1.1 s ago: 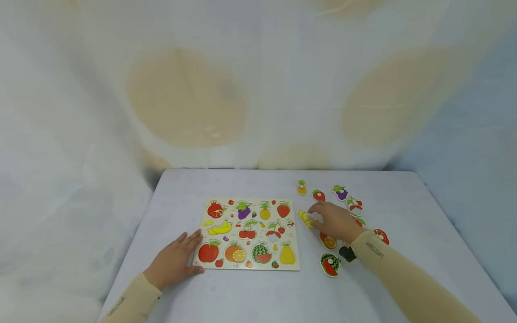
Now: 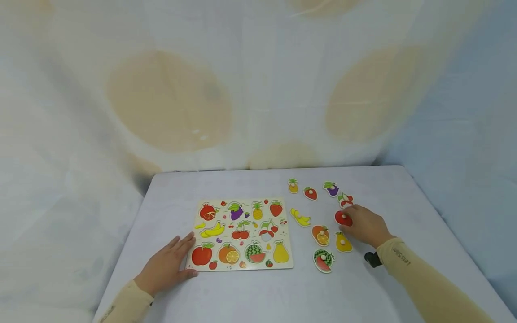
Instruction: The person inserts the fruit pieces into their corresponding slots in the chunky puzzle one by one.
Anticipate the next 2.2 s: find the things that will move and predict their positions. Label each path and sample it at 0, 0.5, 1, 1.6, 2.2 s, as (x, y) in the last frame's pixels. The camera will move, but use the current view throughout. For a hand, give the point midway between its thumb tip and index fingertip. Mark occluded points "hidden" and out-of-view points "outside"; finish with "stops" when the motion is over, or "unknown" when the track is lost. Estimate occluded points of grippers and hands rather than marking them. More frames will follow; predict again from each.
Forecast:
red apple puzzle piece: (344, 218) (344, 218) (344, 218) (336, 212) (291, 213)
right hand: (342, 222) (344, 222) (344, 222) (337, 217) (292, 218)

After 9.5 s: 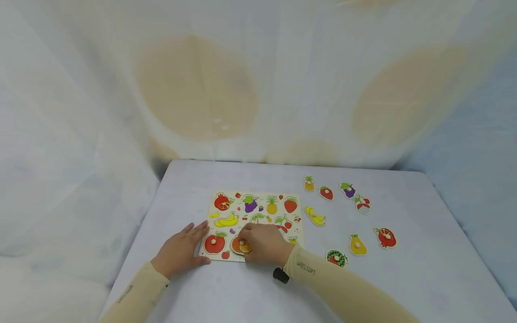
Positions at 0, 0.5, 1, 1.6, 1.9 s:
right hand: (243, 248) (242, 249) (241, 248) (243, 247) (263, 233)

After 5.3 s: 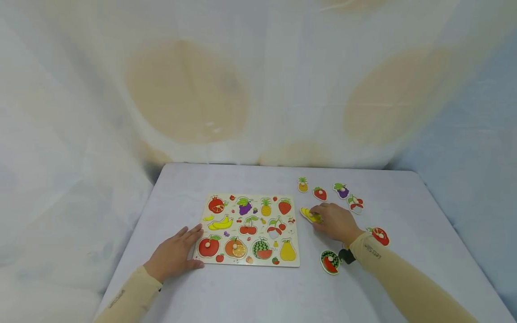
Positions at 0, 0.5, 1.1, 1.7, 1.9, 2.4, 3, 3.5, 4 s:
banana puzzle piece: (311, 215) (307, 212) (289, 207) (254, 212) (240, 216) (222, 224) stops
right hand: (313, 220) (309, 216) (290, 212) (257, 214) (243, 218) (228, 225) (223, 226) (223, 226) (232, 219)

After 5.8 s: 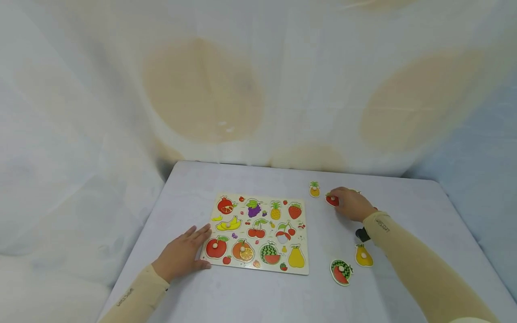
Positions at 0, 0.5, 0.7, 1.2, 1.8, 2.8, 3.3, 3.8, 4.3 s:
strawberry puzzle piece: (333, 200) (333, 200) (334, 199) (334, 201) (335, 203) (312, 202) (297, 208) stops
right hand: (333, 202) (333, 202) (333, 202) (335, 204) (336, 205) (311, 206) (296, 213) stops

